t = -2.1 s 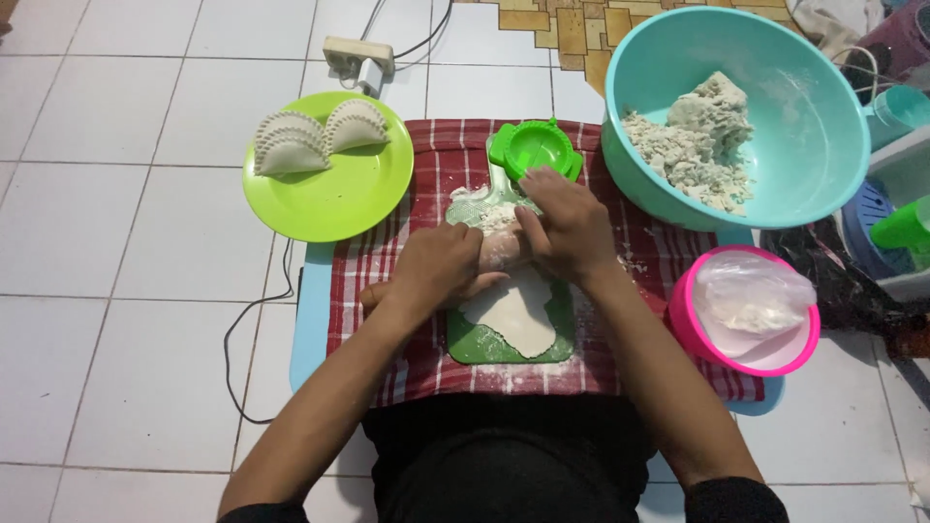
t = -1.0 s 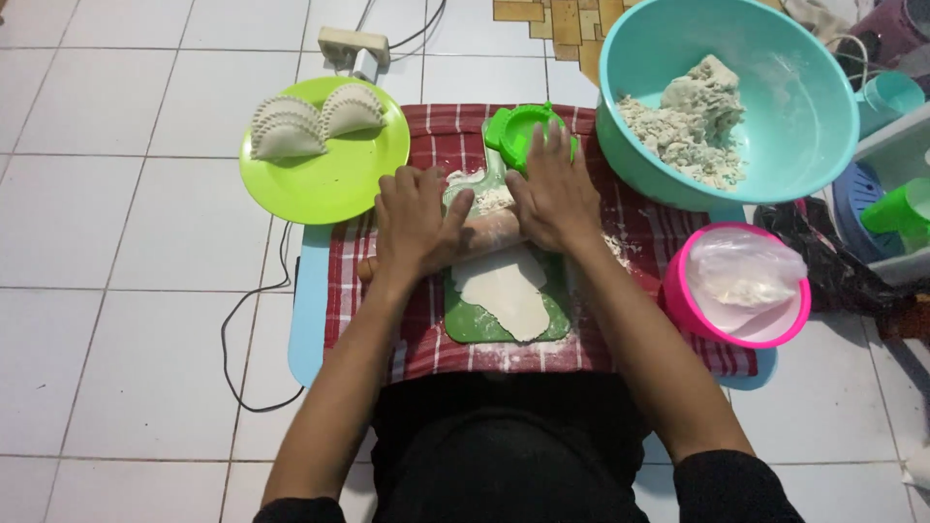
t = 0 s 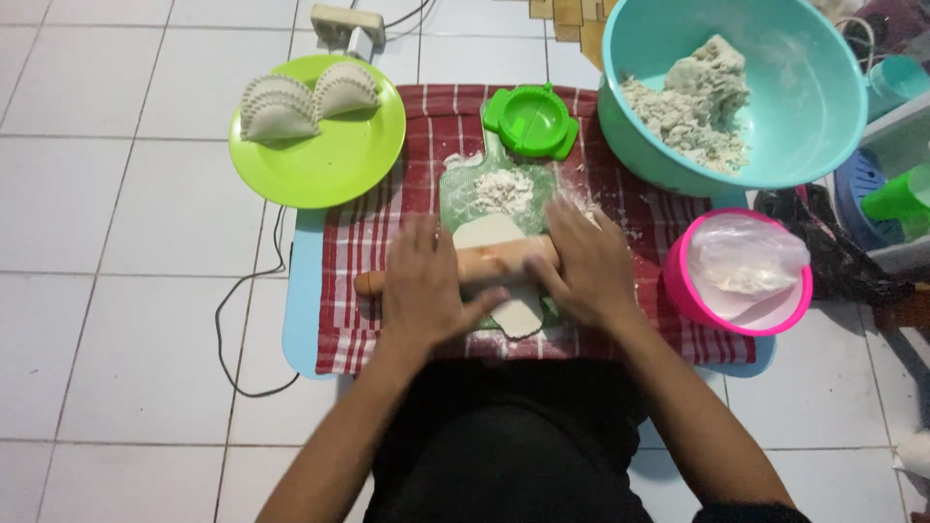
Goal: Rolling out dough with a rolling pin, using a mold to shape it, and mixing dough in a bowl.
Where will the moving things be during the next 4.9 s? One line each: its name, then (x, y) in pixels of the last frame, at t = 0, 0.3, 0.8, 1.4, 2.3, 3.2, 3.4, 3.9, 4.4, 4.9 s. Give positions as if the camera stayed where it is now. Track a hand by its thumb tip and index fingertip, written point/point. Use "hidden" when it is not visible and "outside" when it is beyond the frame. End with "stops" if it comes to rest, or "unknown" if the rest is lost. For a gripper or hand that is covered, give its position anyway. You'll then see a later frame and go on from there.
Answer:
wooden rolling pin: (485, 263) (495, 306) (486, 229) (492, 249) (505, 262) (439, 184) (385, 176) stops
green dumpling mold: (530, 122) (530, 122) (530, 122) (530, 122) (530, 122) (530, 122) (530, 122) (537, 113) (448, 120) (487, 203)
dough sheet / crimped dumpling: (500, 283) (500, 283) (500, 283) (500, 283) (500, 283) (509, 273) (510, 278) (520, 262) (520, 257) (534, 81)
left hand: (512, 307)/(448, 227) (521, 398)/(460, 301) (482, 220)/(425, 182) (478, 256)/(443, 188) (483, 291)/(477, 277) (419, 202)/(407, 172) (496, 116)/(475, 103) (528, 80)/(518, 72) (428, 106)/(415, 96) (449, 196)/(434, 180)
right hand: (527, 258)/(544, 203) (554, 333)/(560, 278) (503, 181)/(540, 118) (519, 223)/(538, 156) (559, 258)/(562, 204) (475, 226)/(480, 219) (479, 241)/(481, 230) (477, 241)/(475, 239) (523, 226)/(508, 236) (519, 175)/(502, 147)

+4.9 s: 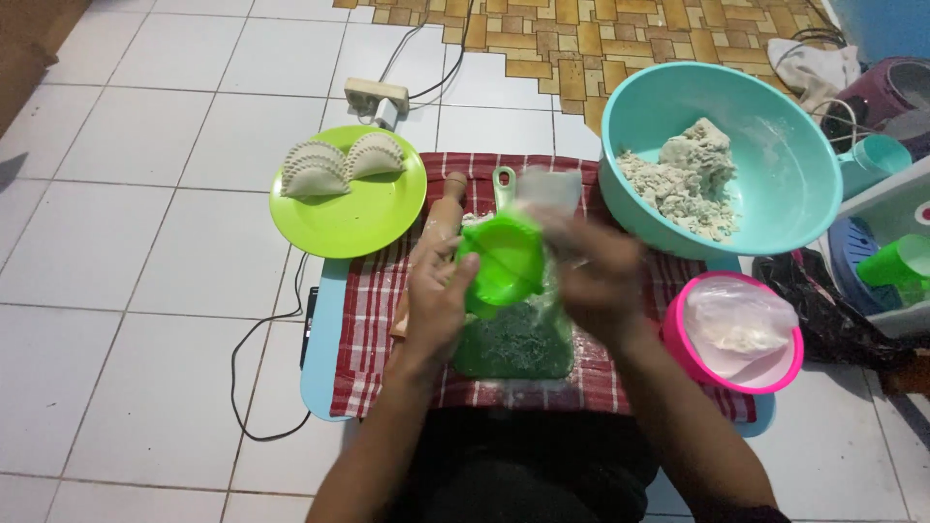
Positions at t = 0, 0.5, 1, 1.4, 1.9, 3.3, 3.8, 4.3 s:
green dumpling mold: (501, 261) (523, 250) (456, 249) (460, 253) (466, 252) (555, 282) (543, 233) (556, 256)
dough sheet / crimped dumpling: (549, 200) (473, 251) (402, 253) (405, 255) (414, 256) (578, 240) (572, 245) (569, 249)
left hand: (468, 255)/(454, 239) (460, 268)/(461, 241) (378, 277)/(377, 244) (382, 280)/(378, 248) (388, 282)/(387, 250) (505, 272)/(517, 229) (504, 255)/(504, 230) (500, 228)/(524, 224)
right hand: (531, 241)/(517, 218) (476, 324)/(467, 299) (465, 307)/(471, 304) (465, 302)/(470, 303) (542, 279)/(545, 282) (587, 215)/(598, 206) (598, 207)/(603, 202) (591, 211)/(591, 198)

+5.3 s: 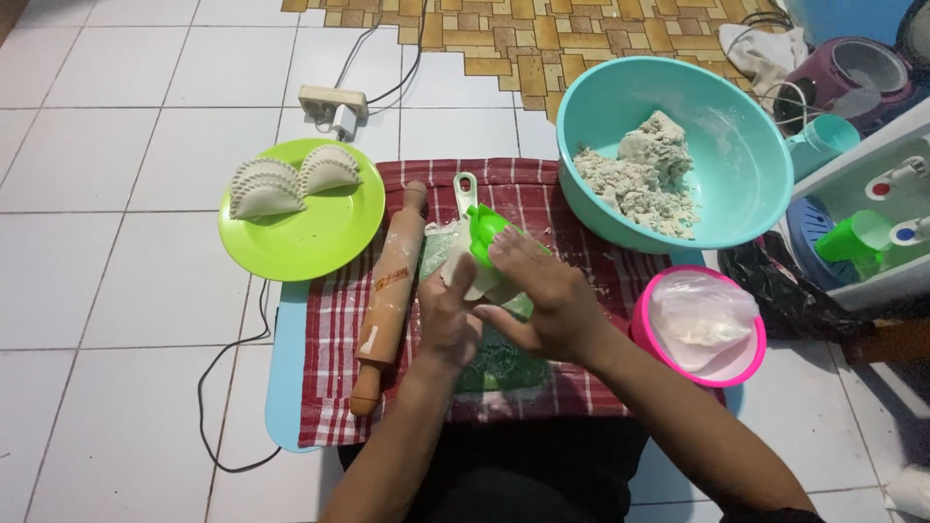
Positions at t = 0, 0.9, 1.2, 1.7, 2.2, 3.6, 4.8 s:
green dumpling mold: (490, 237) (480, 289) (486, 285) (511, 264) (459, 274) (509, 264) (579, 188)
dough sheet / crimped dumpling: (468, 269) (480, 288) (463, 259) (512, 229) (459, 236) (532, 263) hidden
left hand: (473, 254)/(487, 252) (402, 232)/(473, 257) (413, 224)/(467, 256) (449, 261)/(452, 212) (477, 282)/(458, 254) (521, 282)/(514, 250) (592, 218)/(587, 181)
right hand: (475, 309)/(487, 257) (545, 268)/(555, 260) (562, 251)/(558, 249) (516, 263)/(533, 229) (503, 285)/(496, 271) (541, 282)/(527, 251) (599, 220)/(582, 177)

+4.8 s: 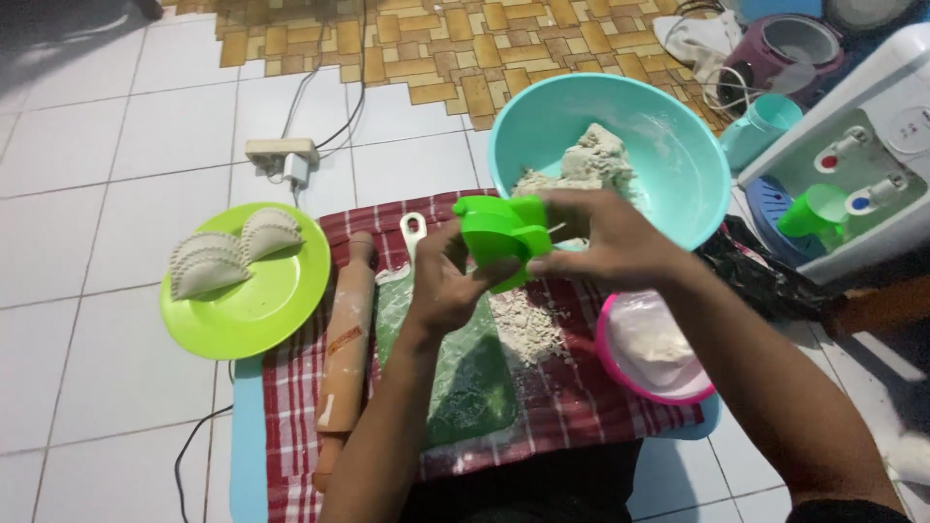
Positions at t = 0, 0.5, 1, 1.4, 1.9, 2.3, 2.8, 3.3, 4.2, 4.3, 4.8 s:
green dumpling mold: (501, 235) (431, 275) (424, 300) (426, 295) (431, 301) (415, 307) (419, 262) (439, 259) (446, 234) stops
dough sheet / crimped dumpling: hidden (443, 257) (447, 290) (437, 271) (420, 281) (418, 301) (433, 275) (451, 270) (483, 262) (476, 251) (303, 224)
left hand: (520, 264)/(510, 226) (458, 334)/(474, 345) (359, 326)/(375, 301) (376, 333)/(394, 314) (377, 293)/(404, 289) (373, 271)/(397, 291) (390, 250)/(411, 274) (422, 228)/(428, 264) (422, 196)/(414, 191) (419, 197)/(407, 185) (293, 251)/(292, 249)
right hand: (523, 268)/(505, 222) (453, 324)/(451, 292) (474, 265)/(469, 274) (440, 320)/(449, 250) (467, 292)/(468, 259) (428, 314)/(433, 287) (439, 273)/(431, 267) (457, 261)/(442, 254) (493, 243)/(480, 238) (485, 233)/(475, 230) (307, 212)/(303, 210)

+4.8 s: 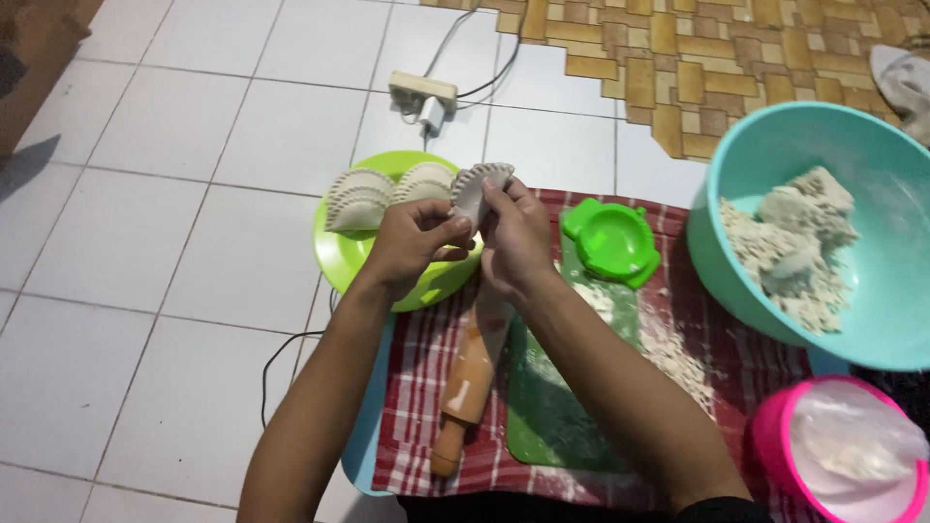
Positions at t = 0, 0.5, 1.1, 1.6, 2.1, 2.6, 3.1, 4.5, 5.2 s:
dough sheet / crimped dumpling: (478, 192) (434, 203) stops
small lump of dough: (793, 263) (793, 263) (793, 263) (793, 263) (793, 263) (793, 263) hidden (776, 187) (844, 222)
left hand: (470, 221)/(464, 216) (413, 216)/(416, 202) (414, 201)/(419, 195) (499, 213)/(498, 205) (581, 259)/(586, 253) (581, 261)/(575, 263) (750, 261)/(759, 249) (832, 144)/(797, 187) (882, 167)/(877, 186)
right hand: (488, 181)/(483, 177) (451, 218)/(453, 209) (453, 206)/(454, 196) (601, 253)/(589, 245) (637, 279)/(630, 271) (635, 305)/(633, 297) (795, 267)/(788, 256) (730, 291)/(728, 295) (867, 220)/(887, 217)

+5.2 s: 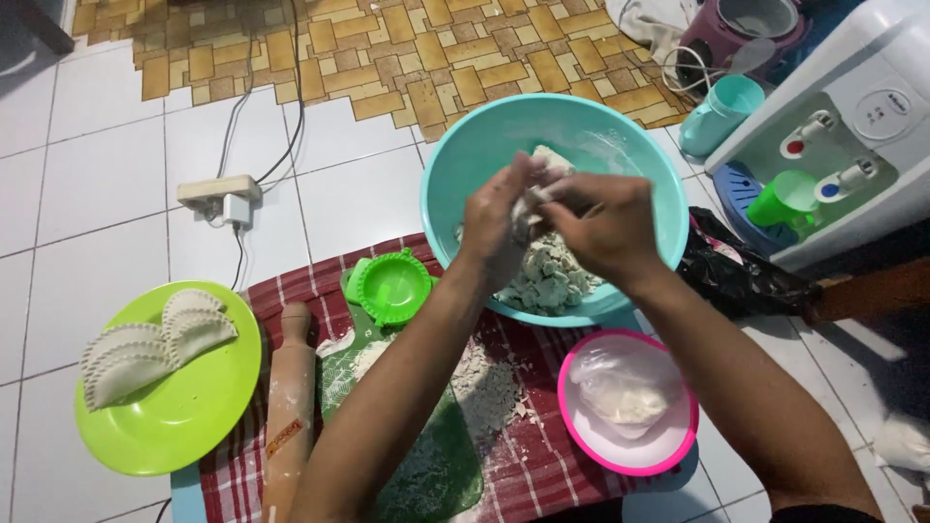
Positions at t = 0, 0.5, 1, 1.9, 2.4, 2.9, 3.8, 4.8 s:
small lump of dough: (526, 208) (512, 206) (526, 197) (531, 196) (510, 194) (512, 204) (496, 193) (533, 198)
left hand: (520, 155)/(542, 163) (515, 134)/(514, 202) (530, 149)/(541, 182) (535, 158)/(545, 174) (514, 161)/(527, 142) (517, 143)/(520, 181) (518, 156)/(512, 162) (552, 174)/(544, 201)
right hand: (532, 203)/(538, 198) (582, 196)/(585, 172) (581, 208)/(586, 207) (571, 206)/(589, 205) (561, 171)/(573, 145) (559, 183)/(550, 172) (585, 235)/(589, 247) (559, 193)/(556, 183)

